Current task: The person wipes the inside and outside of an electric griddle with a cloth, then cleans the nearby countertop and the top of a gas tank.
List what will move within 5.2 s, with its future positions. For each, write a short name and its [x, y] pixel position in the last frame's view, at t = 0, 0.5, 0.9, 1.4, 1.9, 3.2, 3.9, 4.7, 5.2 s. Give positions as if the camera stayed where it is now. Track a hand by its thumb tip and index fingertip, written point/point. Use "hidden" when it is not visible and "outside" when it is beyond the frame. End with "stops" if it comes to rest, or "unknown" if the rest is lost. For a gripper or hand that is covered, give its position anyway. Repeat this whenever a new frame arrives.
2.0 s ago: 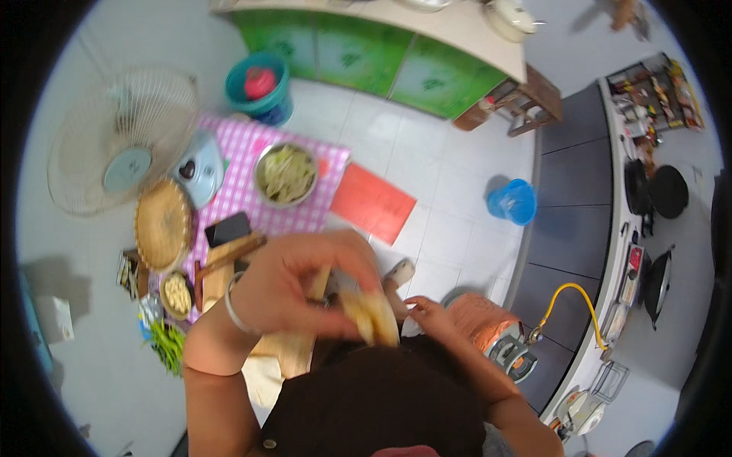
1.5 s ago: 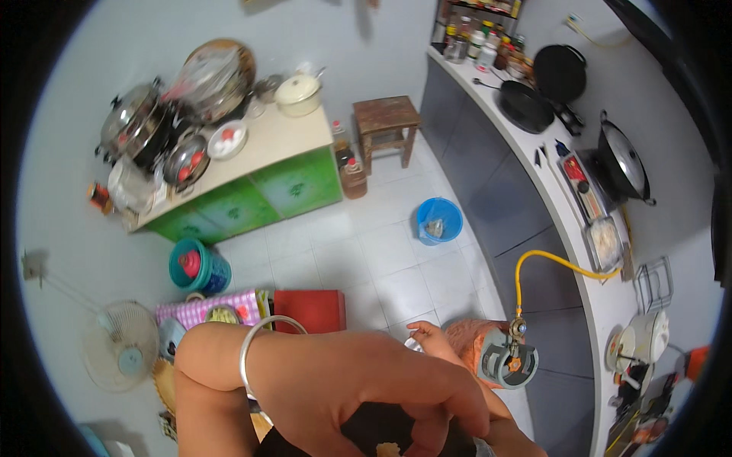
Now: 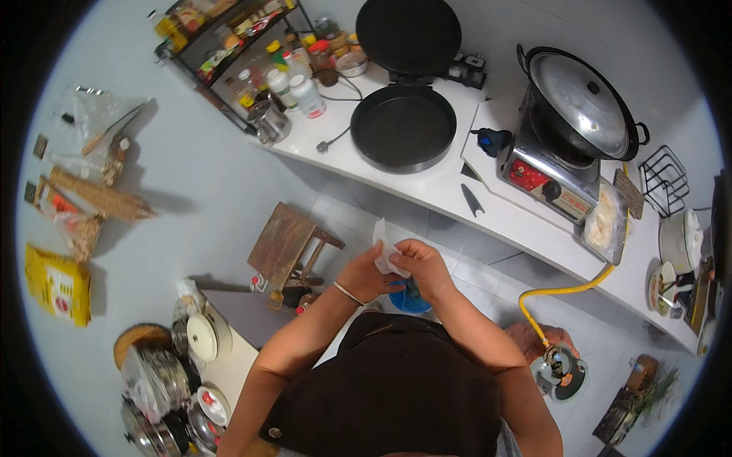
white wiping cloth: [385, 248] [378, 218] [407, 219] [428, 227] [472, 176] [414, 184] [424, 225] [435, 217] [426, 189]
black and blue pot-holder cloth: [492, 141] [492, 141] [492, 141] [492, 141] [492, 141] [492, 141] [503, 144] [344, 101] [351, 101]
left hand: [381, 249]/[398, 252] [383, 201]/[388, 204] [400, 212]/[404, 220] [420, 267]/[436, 258] [336, 187]/[341, 189] [360, 109]/[361, 110] [490, 144]/[498, 144] [339, 101]/[343, 94] [353, 95]/[357, 96]
right hand: [393, 256]/[392, 253] [401, 224]/[403, 223] [413, 239]/[415, 242] [437, 247]/[420, 239] [464, 175]/[458, 171] [408, 192]/[402, 190] [435, 243]/[436, 220] [447, 232]/[445, 214] [447, 200]/[449, 190]

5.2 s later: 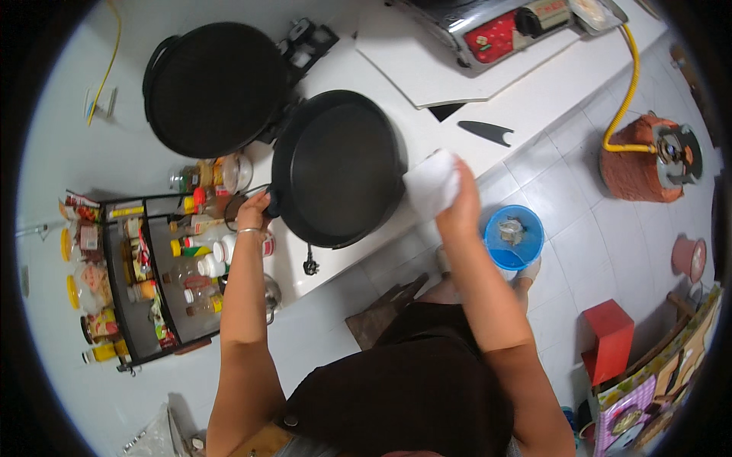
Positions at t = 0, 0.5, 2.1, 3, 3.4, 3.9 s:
white wiping cloth: [431, 183] [425, 156] [313, 90] [409, 158] [401, 175] [403, 160]
left hand: [268, 195]/[271, 190] [265, 197]/[265, 194] [289, 196]/[287, 196] [275, 190]/[276, 190] [268, 183]/[270, 183] [270, 181]/[273, 182]
right hand: [461, 166]/[448, 154] [443, 136]/[442, 126] [309, 60]/[320, 100] [400, 197]/[407, 165] [370, 222]/[392, 187] [368, 212]/[394, 169]

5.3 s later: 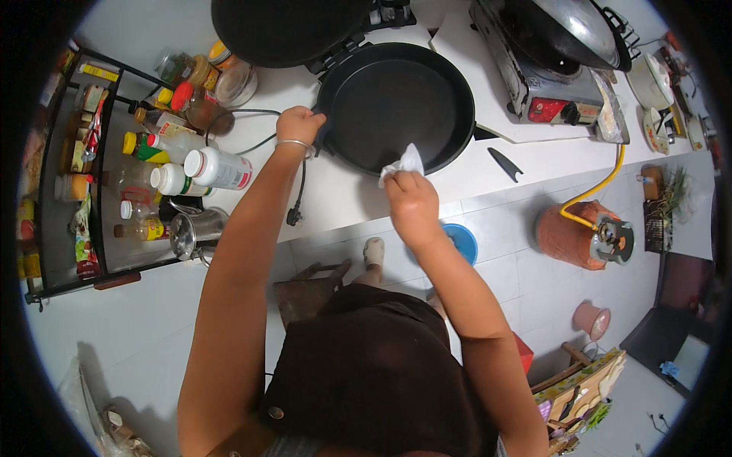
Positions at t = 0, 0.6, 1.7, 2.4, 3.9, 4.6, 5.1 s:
white wiping cloth: [403, 165] [397, 175] [456, 170] [463, 81] [342, 132] [317, 184] [326, 176]
black and blue pot-holder cloth: [319, 128] [319, 130] [335, 132] [326, 133] [300, 186] [330, 187] [364, 212]
left hand: [320, 118]/[313, 124] [320, 120]/[313, 124] [336, 123]/[325, 125] [329, 130]/[321, 131] [286, 186]/[296, 174] [326, 214]/[329, 205] [321, 187]/[320, 184]
right hand: [395, 194]/[387, 181] [400, 195]/[393, 186] [447, 173]/[449, 168] [459, 74]/[462, 72] [332, 103]/[330, 100] [339, 216]/[327, 191] [376, 226]/[359, 213]

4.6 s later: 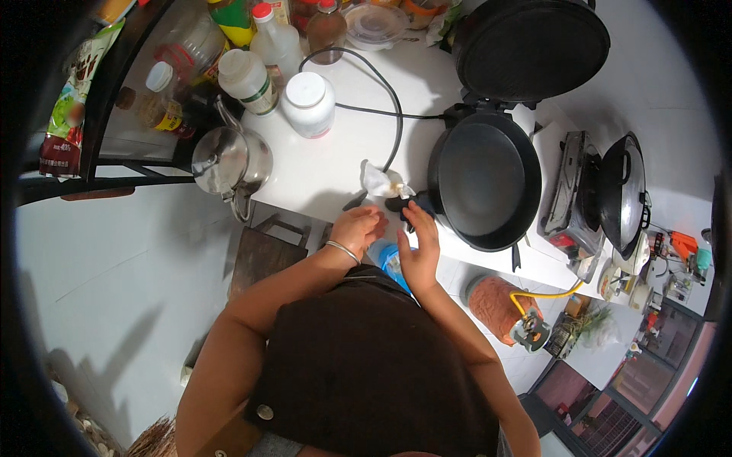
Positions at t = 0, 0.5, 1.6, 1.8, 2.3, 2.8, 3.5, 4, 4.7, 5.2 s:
white wiping cloth: [383, 183] [397, 183] [412, 157] [430, 124] [425, 170] [423, 193] [412, 182] [419, 214] [420, 199] [412, 192]
black and blue pot-holder cloth: [409, 206] [412, 236] [540, 193] [541, 193] [545, 197] [547, 197] [543, 187] [536, 180] [519, 183] [514, 187]
left hand: [377, 216]/[380, 208] [386, 190]/[388, 187] [403, 169]/[404, 156] [421, 139]/[427, 132] [415, 184]/[426, 173] [446, 243]/[431, 199] [447, 244]/[420, 196] [465, 265]/[433, 221] [433, 214]/[415, 194] [410, 194]/[406, 188]
right hand: [400, 234]/[407, 209] [414, 252]/[409, 236] [545, 192]/[540, 188] [544, 192]/[541, 190] [546, 199]/[545, 196] [549, 194]/[544, 193] [544, 189]/[539, 189] [537, 181]/[532, 183] [526, 176]/[522, 176] [521, 178]/[516, 178]

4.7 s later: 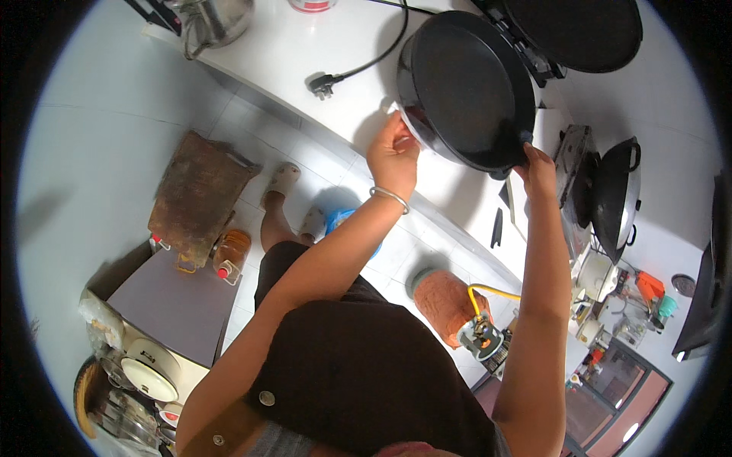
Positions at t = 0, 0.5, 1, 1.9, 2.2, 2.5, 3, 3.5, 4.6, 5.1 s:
white wiping cloth: [406, 121] [402, 105] [417, 95] [435, 121] [475, 140] [419, 105] [524, 132] [434, 6] [385, 30] [494, 38]
black and blue pot-holder cloth: [517, 151] [510, 153] [501, 149] [489, 139] [487, 141] [488, 133] [488, 143] [489, 147] [493, 157] [530, 133]
left hand: [418, 142]/[403, 111] [399, 105]/[396, 96] [410, 121]/[423, 119] [433, 151]/[434, 149] [464, 167]/[469, 167] [413, 130]/[418, 128] [516, 127]/[522, 131] outside [375, 14]/[377, 12] [491, 17]/[489, 13]
right hand: [528, 142]/[520, 145] [521, 143]/[514, 145] [512, 137]/[502, 145] [499, 133]/[492, 143] [496, 134]/[491, 144] [496, 131]/[491, 143] [496, 140]/[491, 150] [497, 145]/[494, 154] [509, 154]/[504, 157] [537, 80]/[546, 70]

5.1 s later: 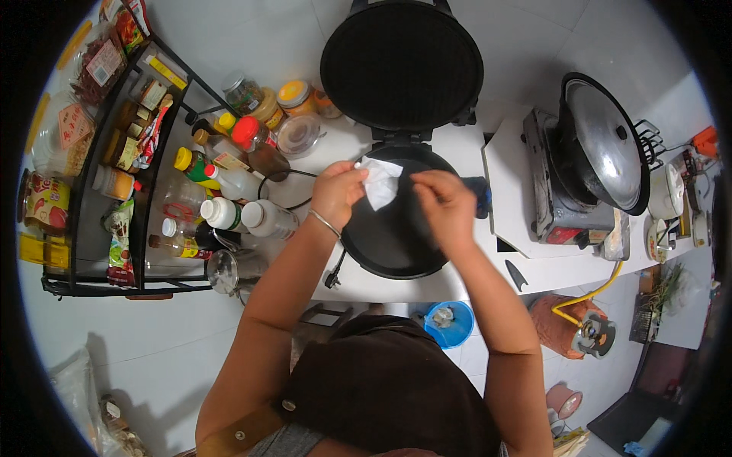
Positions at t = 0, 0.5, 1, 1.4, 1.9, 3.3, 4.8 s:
white wiping cloth: [380, 181] [414, 145] [404, 143] [409, 148] [432, 156] [432, 134] [395, 139]
left hand: [364, 171]/[362, 165] [327, 227]/[327, 223] [317, 268]/[316, 264] stops
right hand: [421, 190]/[419, 176] [423, 154]/[422, 144] [407, 151]/[409, 147] [414, 155]/[416, 151] [441, 158]/[436, 154] [436, 143]/[434, 141] [404, 161]/[393, 147]

